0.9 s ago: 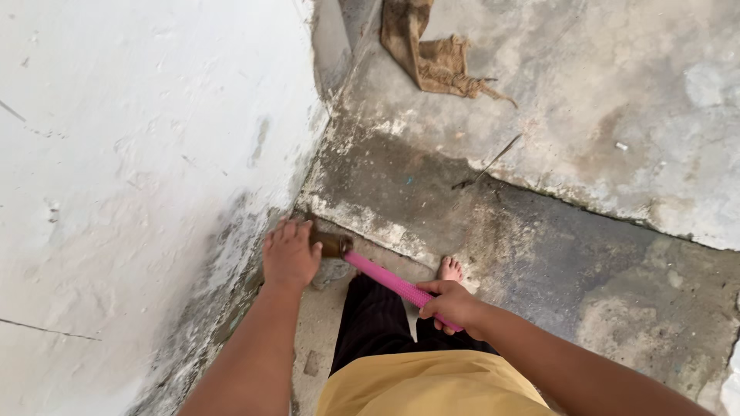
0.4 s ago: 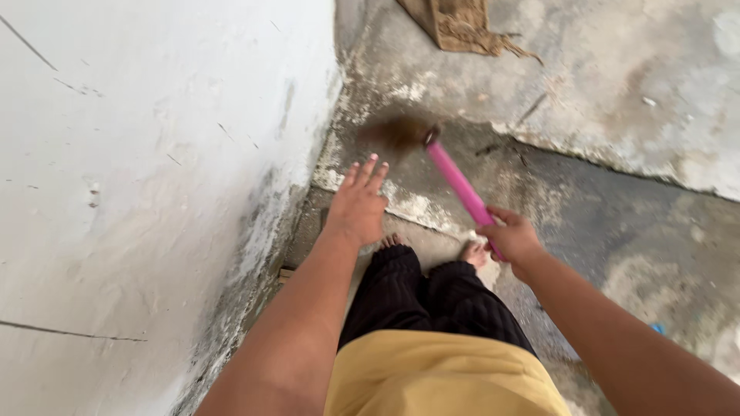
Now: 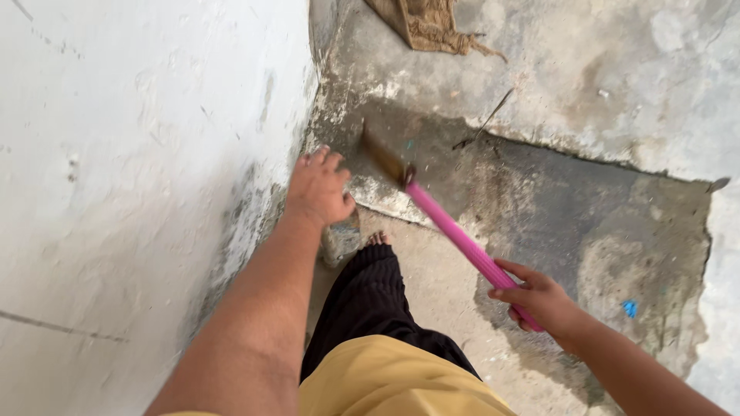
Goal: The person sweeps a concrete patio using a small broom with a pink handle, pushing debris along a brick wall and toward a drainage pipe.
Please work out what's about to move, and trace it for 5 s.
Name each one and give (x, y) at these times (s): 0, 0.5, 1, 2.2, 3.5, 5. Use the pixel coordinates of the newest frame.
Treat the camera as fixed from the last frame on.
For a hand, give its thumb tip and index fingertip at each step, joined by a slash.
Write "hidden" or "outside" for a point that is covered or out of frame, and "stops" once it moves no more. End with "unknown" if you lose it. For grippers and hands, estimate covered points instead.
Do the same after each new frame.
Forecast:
small broom with pink handle: (439, 217) (489, 224) (505, 304) (430, 221) (464, 195) (418, 230)
left hand: (350, 197)/(342, 175) (401, 178)/(383, 160) (421, 171)/(394, 152) (411, 153)/(383, 132) (409, 151)/(381, 130) (411, 167)/(390, 144)
right hand: (492, 292)/(496, 264) (520, 307)/(533, 279) (498, 360)/(496, 362) (422, 254)/(427, 262) (425, 253)/(426, 260) (407, 246)/(410, 247)

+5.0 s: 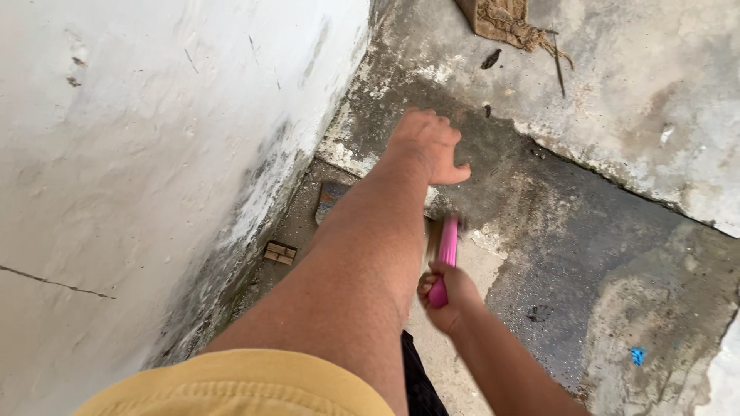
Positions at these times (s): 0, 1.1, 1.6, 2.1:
small broom with pink handle: (446, 248) (487, 184) (444, 273) (439, 233)
left hand: (464, 177)/(439, 147) (451, 185)/(430, 161) (442, 208)/(425, 159) (410, 214)/(398, 172)
right hand: (432, 265)/(433, 267) (464, 244)/(467, 251) (484, 364)/(491, 357) (457, 306)/(473, 275)

